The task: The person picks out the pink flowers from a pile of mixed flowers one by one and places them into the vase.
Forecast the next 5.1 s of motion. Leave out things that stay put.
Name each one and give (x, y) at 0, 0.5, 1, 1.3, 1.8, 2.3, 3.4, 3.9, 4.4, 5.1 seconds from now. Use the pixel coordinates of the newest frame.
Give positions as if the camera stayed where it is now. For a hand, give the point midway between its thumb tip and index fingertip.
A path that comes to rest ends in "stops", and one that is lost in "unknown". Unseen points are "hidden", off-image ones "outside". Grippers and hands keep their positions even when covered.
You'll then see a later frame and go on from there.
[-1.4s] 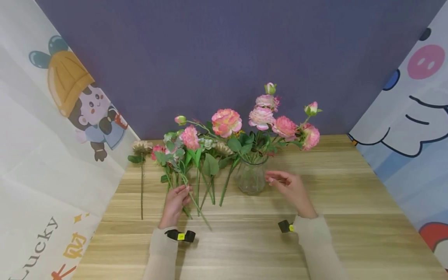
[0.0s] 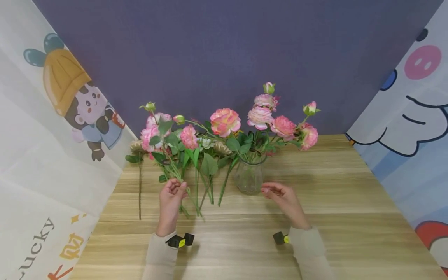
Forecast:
light pink peony stem with two blooms and a bud: (165, 152) (168, 148) (199, 146) (224, 146) (251, 150) (259, 148) (286, 128) (300, 115) (318, 104) (341, 108)
left hand: (185, 184) (190, 183) (211, 182) (227, 185) (244, 189) (250, 186) (208, 179) (187, 180) (174, 182) (171, 184)
right hand: (266, 190) (261, 193) (250, 188) (242, 186) (246, 183) (253, 177) (271, 156) (281, 142) (291, 129) (308, 126)

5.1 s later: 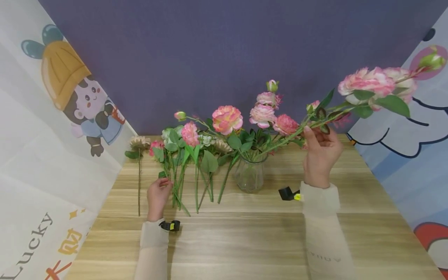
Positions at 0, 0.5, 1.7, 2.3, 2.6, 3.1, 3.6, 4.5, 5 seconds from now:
light pink peony stem with two blooms and a bud: (346, 107) (332, 111) (312, 132) (308, 131) (306, 131) (300, 129) (291, 126) (296, 127) (298, 131)
right hand: (312, 125) (297, 136) (277, 150) (276, 150) (276, 150) (273, 149) (271, 148) (271, 149) (269, 152)

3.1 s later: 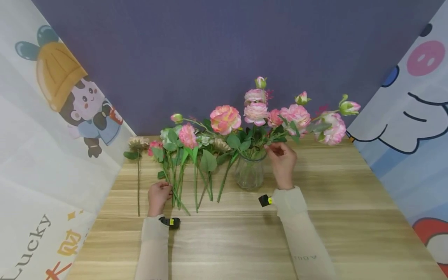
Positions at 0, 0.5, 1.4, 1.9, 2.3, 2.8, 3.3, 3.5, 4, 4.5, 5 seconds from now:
light pink peony stem with two blooms and a bud: (297, 127) (288, 124) (293, 125) (295, 130) (296, 130) stops
coral-pink rose with leafy stem: (160, 156) (161, 156) (161, 151) (161, 149) (162, 144) (160, 140) (167, 134) (178, 134) (226, 136) (238, 134) (256, 117)
left hand: (171, 187) (170, 186) (168, 182) (169, 181) (173, 180) (174, 177) (185, 175) (195, 179) (227, 184) (239, 180) (235, 164)
right hand: (271, 147) (269, 147) (269, 147) (267, 150) (268, 151) (270, 157) (251, 172) (242, 177) (230, 181) (238, 176) (252, 157)

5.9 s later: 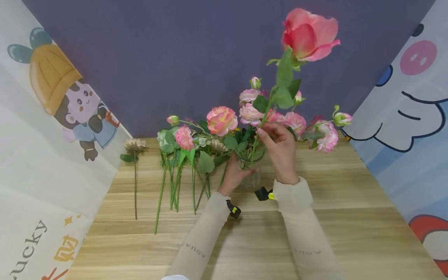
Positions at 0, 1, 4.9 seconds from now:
coral-pink rose with leafy stem: (282, 84) (301, 91) (265, 159)
right hand: (261, 126) (269, 126) (271, 166)

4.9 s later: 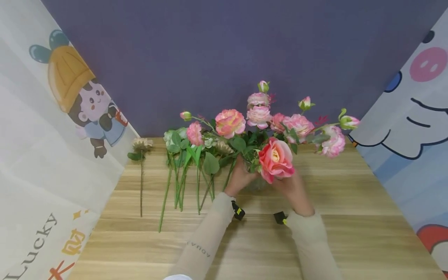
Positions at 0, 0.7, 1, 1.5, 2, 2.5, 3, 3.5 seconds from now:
left hand: (255, 160) (215, 161) (195, 160) (191, 163) stops
right hand: (275, 168) (301, 174) (310, 172) (313, 167) (310, 166) (307, 166) (303, 169) unknown

